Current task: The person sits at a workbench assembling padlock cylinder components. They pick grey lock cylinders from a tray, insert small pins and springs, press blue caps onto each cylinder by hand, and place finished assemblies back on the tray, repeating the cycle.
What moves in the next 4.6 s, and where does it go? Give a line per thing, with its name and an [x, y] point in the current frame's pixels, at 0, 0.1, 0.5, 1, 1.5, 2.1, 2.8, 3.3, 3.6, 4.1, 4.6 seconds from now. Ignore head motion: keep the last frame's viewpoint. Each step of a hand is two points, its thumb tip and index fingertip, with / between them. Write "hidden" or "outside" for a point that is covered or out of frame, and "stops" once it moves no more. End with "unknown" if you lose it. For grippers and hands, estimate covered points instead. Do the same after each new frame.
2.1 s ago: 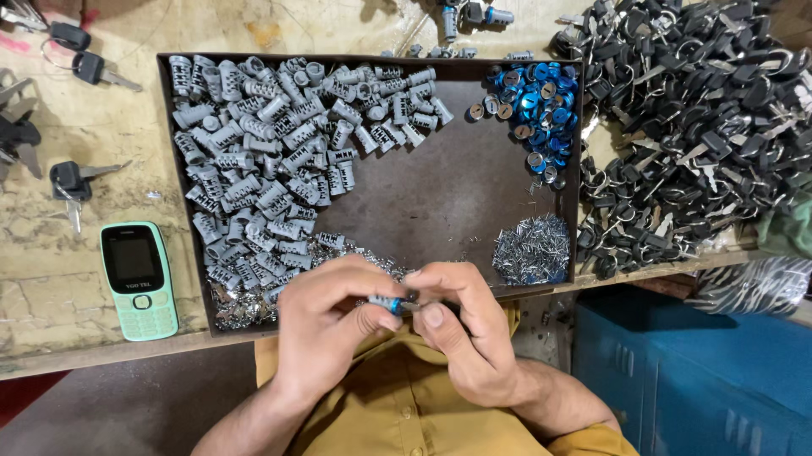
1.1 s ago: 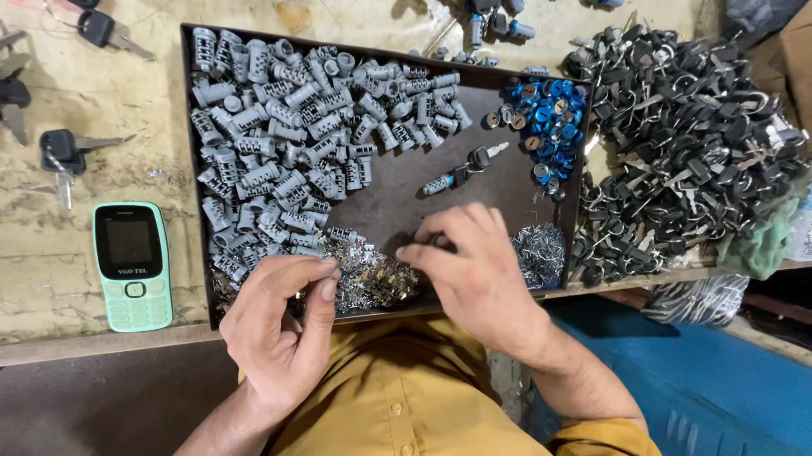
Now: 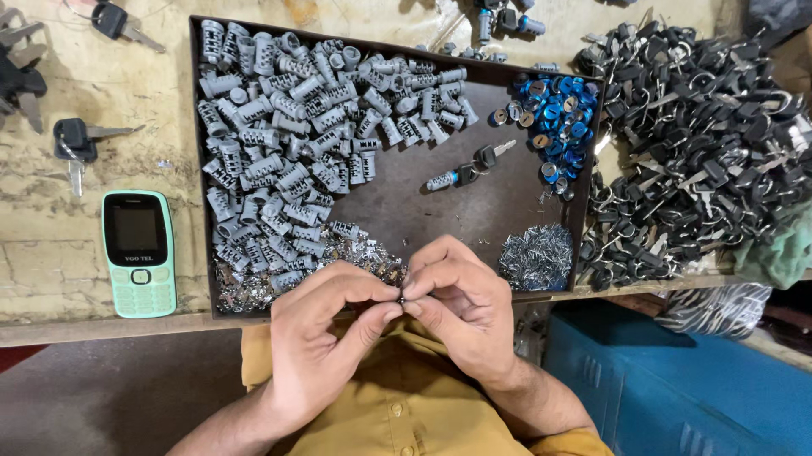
tiny metal lock shutter piece: [401, 299] [400, 305] [393, 301] [409, 332] hidden hidden [436, 295] [431, 290] [426, 286] [414, 292] [434, 293]
left hand: [393, 309]/[389, 294] [394, 314]/[387, 308] [384, 308]/[375, 309] [400, 329]/[399, 325] [378, 305]/[366, 305] [400, 307]/[388, 308] [426, 295]/[420, 298] [429, 291]/[425, 293] [421, 291]/[418, 292] [409, 297]/[407, 297] [423, 296]/[419, 297]
right hand: [413, 305]/[413, 293] [411, 308]/[412, 297] [401, 306]/[401, 293] [401, 331]/[415, 323] [461, 245]/[466, 227] [475, 246]/[477, 240] [443, 292]/[445, 288] [479, 274]/[481, 252] [527, 269]/[530, 255] [576, 249]/[570, 256] [444, 298]/[451, 286]

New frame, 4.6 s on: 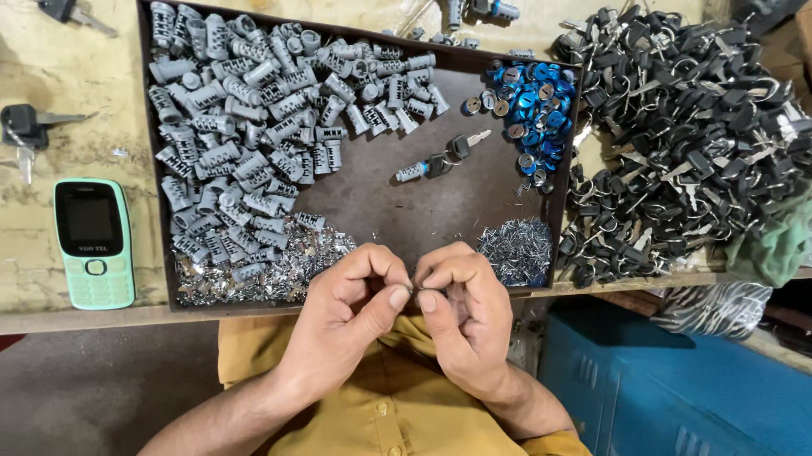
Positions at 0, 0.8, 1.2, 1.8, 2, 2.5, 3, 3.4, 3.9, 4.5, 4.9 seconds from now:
grey slotted lock cylinder: [334, 155] [334, 155] [334, 155] [334, 155] [334, 155] [342, 166] [343, 155] [370, 264] [384, 286] [393, 299] [393, 305]
left hand: [403, 292]/[399, 293] [408, 284]/[406, 289] [410, 293]/[404, 296] [417, 298]/[410, 300] [415, 294]/[410, 295] [378, 276]/[372, 282] [377, 278]/[372, 278] [370, 301]/[361, 299] [364, 281]/[359, 290] [377, 298]/[367, 300] [385, 304]/[368, 303]
right hand: [424, 294]/[431, 281] [420, 293]/[432, 286] [410, 297]/[428, 290] [431, 300]/[443, 288] [423, 300]/[440, 282] [370, 186]/[368, 158] [371, 173]/[374, 158] [393, 284]/[396, 276] [389, 288]/[393, 261] [411, 280]/[394, 272] [406, 288]/[394, 278]

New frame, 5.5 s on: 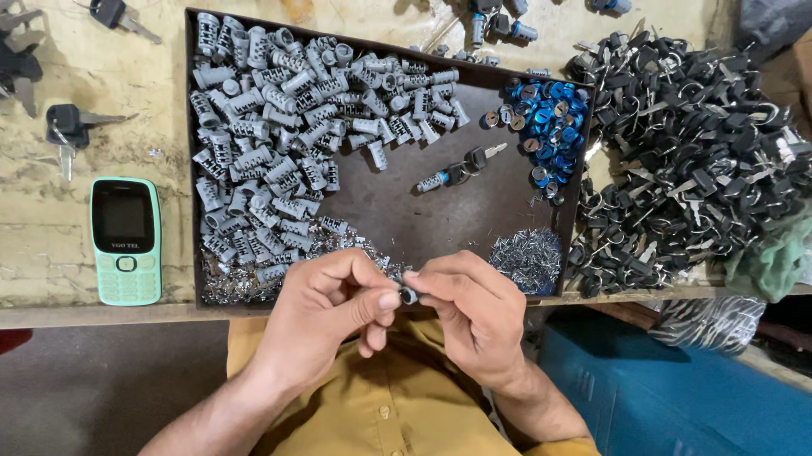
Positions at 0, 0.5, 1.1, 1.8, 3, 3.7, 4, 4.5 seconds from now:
pair of black-headed keys on a ring: [472, 161] [472, 161] [472, 161] [472, 161] [422, 294] [428, 310] [423, 292] [459, 298]
grey lock cylinder with blue cap: [433, 181] [433, 181] [433, 181] [433, 181] [377, 319] hidden hidden hidden
grey slotted lock cylinder: [407, 295] [402, 287] [389, 290] [401, 298] [375, 279] [396, 308] [388, 295] [385, 311]
blue metal cap: hidden hidden [529, 148] [406, 297] [380, 279] [402, 308] [399, 295] [388, 315]
left hand: [392, 300]/[389, 302] [398, 299]/[391, 291] [394, 290]/[392, 280] [405, 303]/[393, 295] [378, 285]/[384, 264] [384, 316]/[399, 287] [392, 306]/[396, 272] [377, 293]/[392, 304]
right hand: [427, 283]/[414, 274] [395, 311]/[414, 275] [520, 159]/[525, 149] [415, 312]/[408, 280] [429, 301]/[427, 283] [418, 303]/[422, 256] [420, 290]/[402, 246] [386, 326]/[397, 286]

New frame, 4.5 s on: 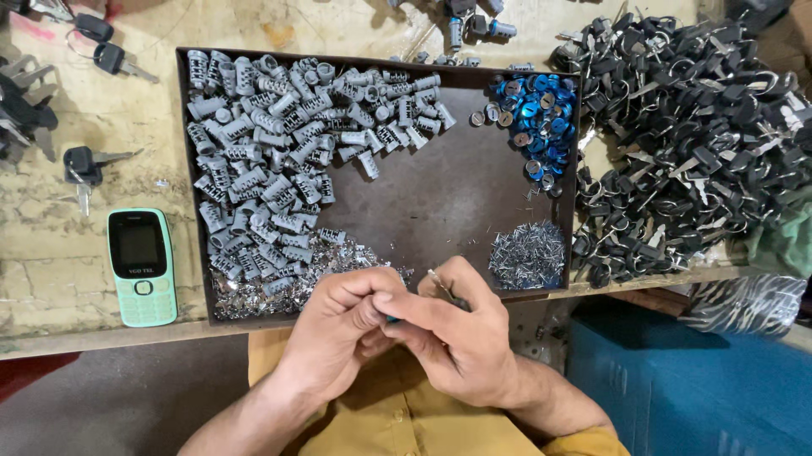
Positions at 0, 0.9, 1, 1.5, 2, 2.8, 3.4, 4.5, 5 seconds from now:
pair of black-headed keys on a ring: [450, 299] [428, 320] [429, 327] [478, 229] hidden hidden hidden hidden hidden
grey slotted lock cylinder: [387, 317] [394, 320] [406, 328] [430, 230] hidden hidden hidden hidden hidden
blue metal cap: [392, 320] [402, 322] [414, 328] [444, 227] hidden hidden hidden hidden hidden
tiny metal lock shutter piece: hidden hidden hidden hidden hidden [386, 344] hidden [431, 302] [427, 302]
left hand: [379, 299]/[397, 309] [387, 323]/[393, 304] [404, 336]/[407, 314] [352, 308]/[350, 259] [335, 291]/[340, 268] [382, 343]/[385, 333] [381, 318]/[369, 317] [421, 303]/[413, 306] [418, 305]/[408, 306]
right hand: [391, 331]/[397, 292] [415, 329]/[398, 284] [400, 344]/[393, 269] [459, 236]/[446, 207] [379, 278]/[360, 266] [395, 349]/[394, 339] [457, 249]/[459, 226] [440, 299]/[440, 297] [432, 304]/[435, 294]

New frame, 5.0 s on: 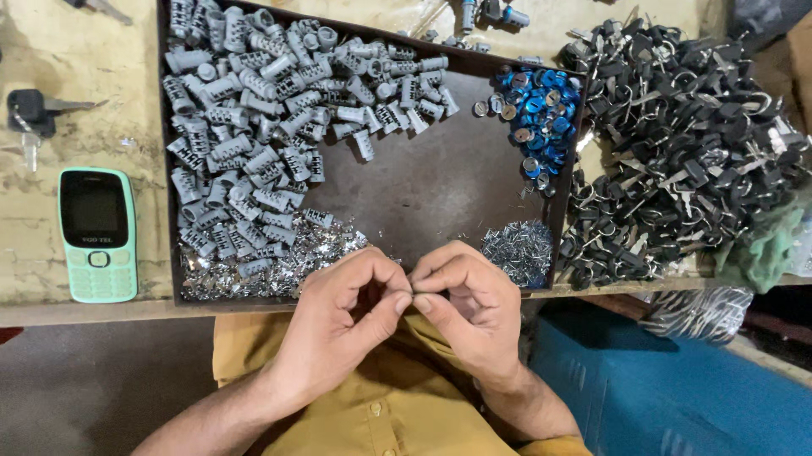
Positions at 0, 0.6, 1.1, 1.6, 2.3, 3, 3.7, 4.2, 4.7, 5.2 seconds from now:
grey slotted lock cylinder: hidden hidden hidden hidden hidden hidden hidden hidden [400, 259] [399, 282]
left hand: [403, 297]/[393, 297] [381, 293]/[376, 294] [391, 282]/[393, 289] [391, 287]/[393, 291] [400, 286]/[397, 293] [405, 286]/[400, 293] [396, 279]/[396, 284] [364, 266]/[360, 274] [378, 275]/[371, 282] [382, 281]/[371, 286]
right hand: [417, 296]/[422, 286] [480, 228]/[484, 222] [405, 290]/[423, 289] [398, 297]/[418, 294] [398, 299]/[421, 293] [410, 291]/[426, 286] [421, 272]/[438, 250] [346, 154]/[335, 121] [406, 268]/[412, 228] [402, 283]/[403, 265]

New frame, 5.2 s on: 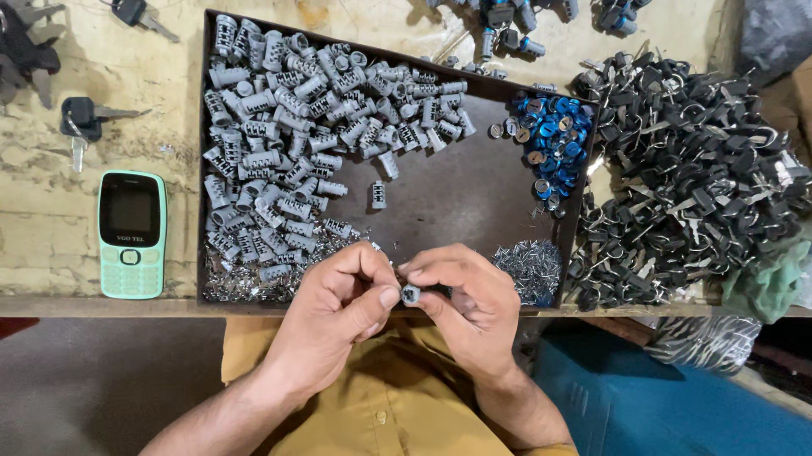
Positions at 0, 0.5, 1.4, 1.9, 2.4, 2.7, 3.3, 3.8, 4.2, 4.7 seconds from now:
grey slotted lock cylinder: [411, 294] [408, 309] [391, 288] [402, 291] [399, 300] [393, 313] [400, 289] [396, 284] [390, 291] [406, 300]
blue metal cap: [496, 130] [496, 130] [505, 130] [413, 286] [406, 302] [412, 295] [423, 285] [417, 281] [406, 290] [424, 302]
pair of black-headed keys on a ring: hidden hidden hidden hidden hidden hidden [593, 224] [709, 262] [435, 296] [438, 299]
left hand: [394, 292]/[383, 297] [399, 307]/[376, 307] [388, 283]/[387, 275] [399, 304]/[395, 292] [399, 307]/[388, 302] [401, 320]/[391, 240] [402, 292]/[400, 275] [397, 283]/[400, 271] [392, 292]/[398, 272] [397, 305]/[410, 284]
right hand: [413, 295]/[416, 278] [411, 306]/[418, 295] [505, 154]/[506, 133] [428, 290]/[410, 269] [409, 313]/[403, 283] [391, 346]/[402, 292] [586, 227]/[602, 200] [708, 262]/[713, 260] [430, 301]/[427, 286] [423, 301]/[429, 275]

